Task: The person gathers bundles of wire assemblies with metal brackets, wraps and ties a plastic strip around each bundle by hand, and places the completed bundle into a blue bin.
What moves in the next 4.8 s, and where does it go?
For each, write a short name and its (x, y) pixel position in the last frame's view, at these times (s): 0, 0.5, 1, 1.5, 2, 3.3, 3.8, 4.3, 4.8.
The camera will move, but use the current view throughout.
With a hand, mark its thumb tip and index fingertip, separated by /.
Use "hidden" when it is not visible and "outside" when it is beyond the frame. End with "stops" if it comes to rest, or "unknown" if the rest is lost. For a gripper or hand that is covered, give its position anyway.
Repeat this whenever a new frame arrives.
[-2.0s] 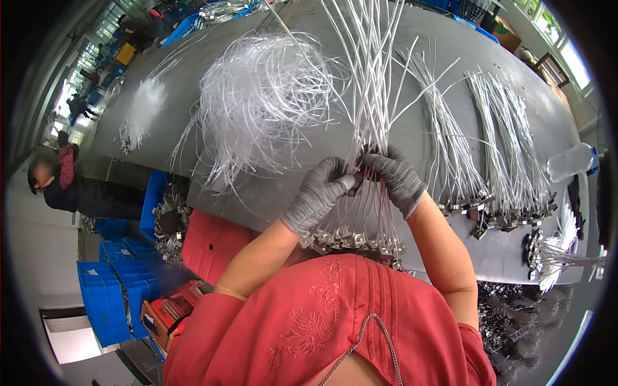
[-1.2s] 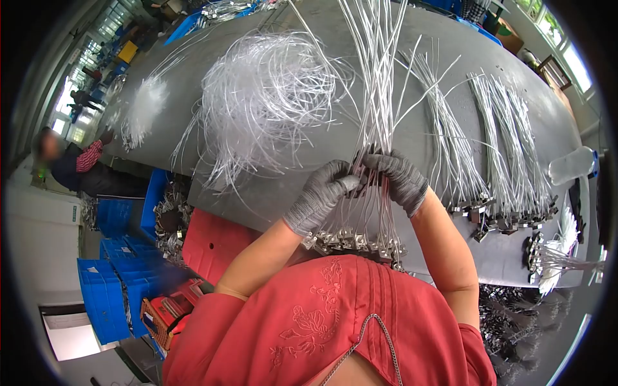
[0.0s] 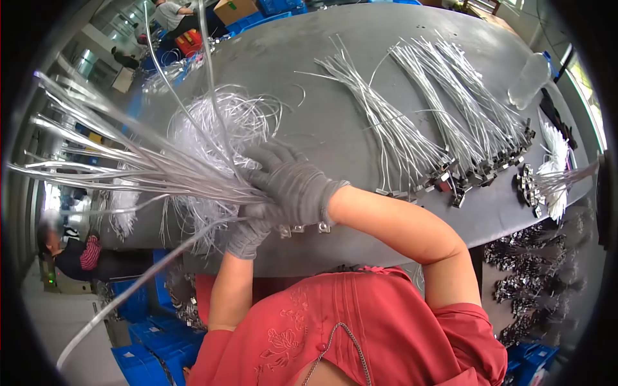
bundle of clear wires with metal brackets: (237, 191) (225, 177) (228, 177) (235, 162) (226, 154) (197, 194) (198, 201) (178, 219) (190, 203)
single clear wire with metal bracket: hidden hidden (382, 139) (452, 225) (571, 250) (265, 155) hidden hidden hidden
left hand: (284, 203)/(270, 173) (268, 183)/(263, 168) (267, 186)/(263, 173) (266, 174)/(263, 163) (256, 167)/(256, 158) (215, 215)/(223, 177) (221, 205)/(221, 181) (204, 212)/(211, 202) (211, 197)/(215, 187)
right hand: (252, 212)/(243, 170) (385, 178)/(391, 170) (396, 180)/(393, 161) (493, 288)/(490, 272) (558, 333)/(561, 325) (310, 218)/(309, 213) (340, 183)/(330, 162) (361, 133)/(361, 134) (383, 76)/(380, 60)

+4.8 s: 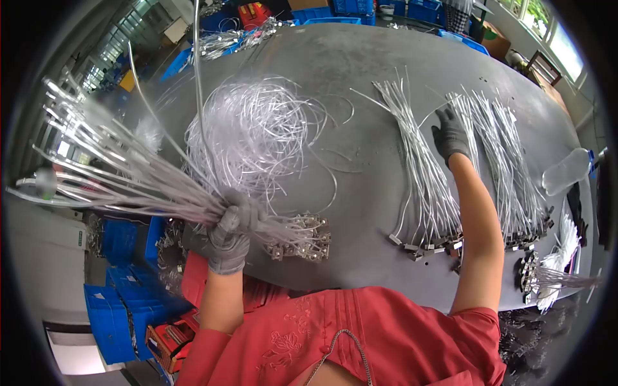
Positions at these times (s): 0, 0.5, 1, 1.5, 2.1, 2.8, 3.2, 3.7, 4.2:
bundle of clear wires with metal brackets: (212, 209) (210, 210) (201, 192) (282, 179) (335, 195) (333, 178) (326, 172) (340, 162) (334, 193)
left hand: (235, 211)/(242, 201) (249, 226)/(237, 166) (235, 202)/(228, 172) (300, 187)/(308, 143) (326, 174)/(348, 157) (340, 168)/(342, 152) (329, 148)/(328, 138) (346, 147)/(346, 138) (368, 201)/(372, 181)
right hand: (435, 126)/(438, 109) (204, 235)/(209, 103) (326, 164)/(331, 137) (500, 287)/(501, 281) (421, 357)/(417, 358) (524, 317)/(524, 315) (548, 294)/(548, 299) (531, 308)/(531, 308) (468, 260)/(465, 258)

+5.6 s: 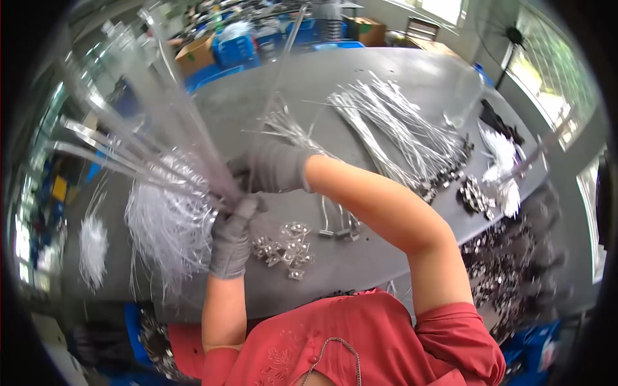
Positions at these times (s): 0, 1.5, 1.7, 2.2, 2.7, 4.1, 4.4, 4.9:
bundle of clear wires with metal brackets: (230, 193) (264, 173) (259, 198) (259, 198) (254, 187) (252, 208) (258, 203) (246, 205)
white plastic tie strip: hidden hidden (239, 208) (244, 207) (240, 243) (268, 221) (271, 217) (265, 218)
left hand: (253, 199)/(253, 195) (255, 191)/(276, 185) (238, 189)/(270, 184) (244, 188)/(264, 181) (244, 191)/(251, 199) (268, 235)/(260, 222) (262, 230)/(264, 216) (260, 228)/(259, 216)
right hand: (242, 188)/(225, 183) (180, 229)/(173, 217) (257, 184)/(240, 165) (264, 156)/(250, 171) (254, 220)/(240, 216) (274, 213)/(274, 206) (271, 206)/(275, 204) (271, 223)/(268, 197)

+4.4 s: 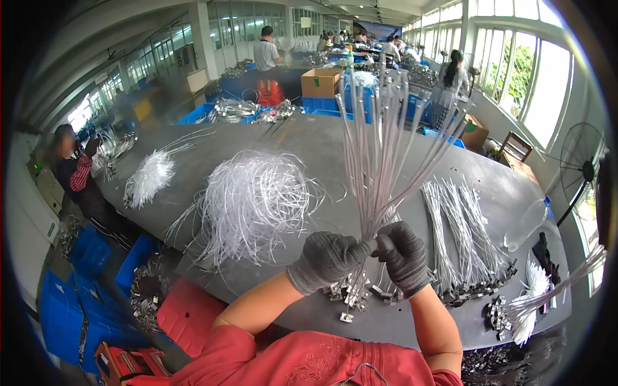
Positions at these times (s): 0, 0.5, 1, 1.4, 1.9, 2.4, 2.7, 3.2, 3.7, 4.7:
bundle of clear wires with metal brackets: (370, 232) (362, 228) (361, 231) (361, 232) (362, 237) (360, 236) (362, 237) (356, 227) (359, 228) (361, 230)
white plastic tie strip: (373, 245) (370, 244) (370, 244) (368, 246) (366, 246) (359, 239) (357, 241) (356, 236) (365, 246) (361, 238)
left hand: (357, 252)/(368, 242) (362, 249)/(365, 241) (361, 253)/(366, 245) (361, 251)/(367, 243) (354, 254)/(362, 243) (336, 228)/(334, 227) (349, 228)/(348, 228) (356, 254)/(351, 246) (352, 244)/(360, 234) (354, 240)/(354, 234)
right hand: (381, 237)/(381, 238) (373, 248)/(381, 231) (368, 258)/(372, 254) (365, 264)/(371, 256) (366, 258)/(369, 252) (373, 256)/(376, 253) (360, 260)/(359, 255) (360, 251)/(355, 232) (363, 255)/(358, 246) (362, 251)/(377, 231)

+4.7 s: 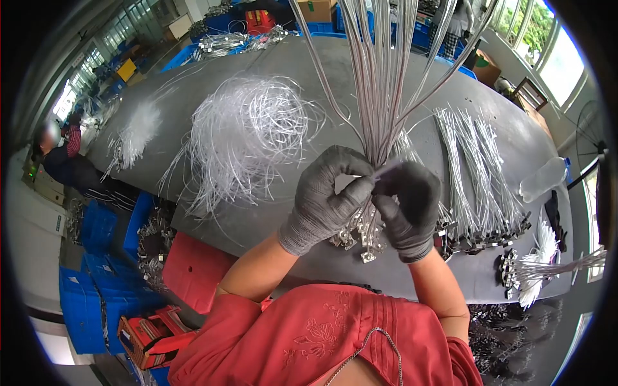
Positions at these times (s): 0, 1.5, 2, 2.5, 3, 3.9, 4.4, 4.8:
bundle of clear wires with metal brackets: (376, 166) (374, 173) (371, 168) (373, 177) (375, 176) (321, 161) (356, 171) (338, 170)
left hand: (365, 180)/(365, 171) (366, 185)/(370, 186) (358, 186)/(362, 178) (363, 191)/(363, 180) (347, 172)/(343, 165) (323, 169)/(343, 155) (366, 187)/(364, 177) (343, 181)/(367, 171)
right hand: (377, 197)/(398, 169) (377, 189)/(378, 177) (375, 187)/(381, 177) (379, 193)/(383, 185) (395, 196)/(396, 187) (430, 84)/(402, 61) (440, 9)/(412, 4) outside

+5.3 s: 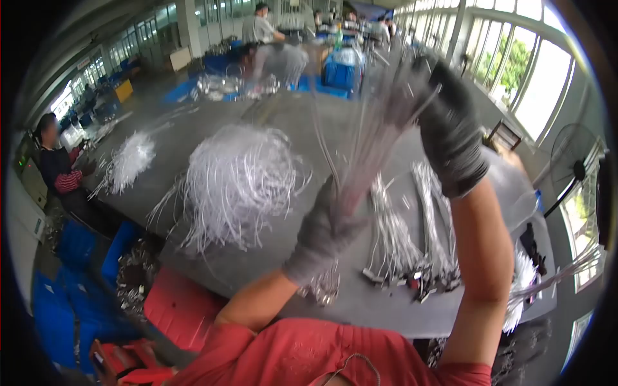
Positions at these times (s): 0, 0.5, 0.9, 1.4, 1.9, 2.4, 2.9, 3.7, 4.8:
bundle of clear wires with metal brackets: (348, 198) (335, 227) (339, 229) (339, 227) (343, 221) (357, 216) (350, 221) (357, 227) (358, 230)
white plastic tie strip: hidden (335, 230) (339, 230) (339, 229) (342, 225) (355, 222) (349, 225) (355, 232) (358, 235)
left hand: (361, 223)/(341, 188) (350, 237)/(338, 213) (292, 268)/(292, 255) (289, 265)/(291, 261) (296, 262)/(299, 257) (301, 260)/(302, 257) (300, 265)/(298, 260) (301, 265)/(301, 261) (366, 234)/(347, 206)
right hand: (409, 78)/(398, 70) (431, 103)/(417, 109) (428, 102)/(415, 101) (432, 96)/(420, 91) (410, 134)/(403, 104) (405, 138)/(397, 119) (414, 143)/(404, 127) (420, 139)/(412, 120) (399, 146)/(392, 133)

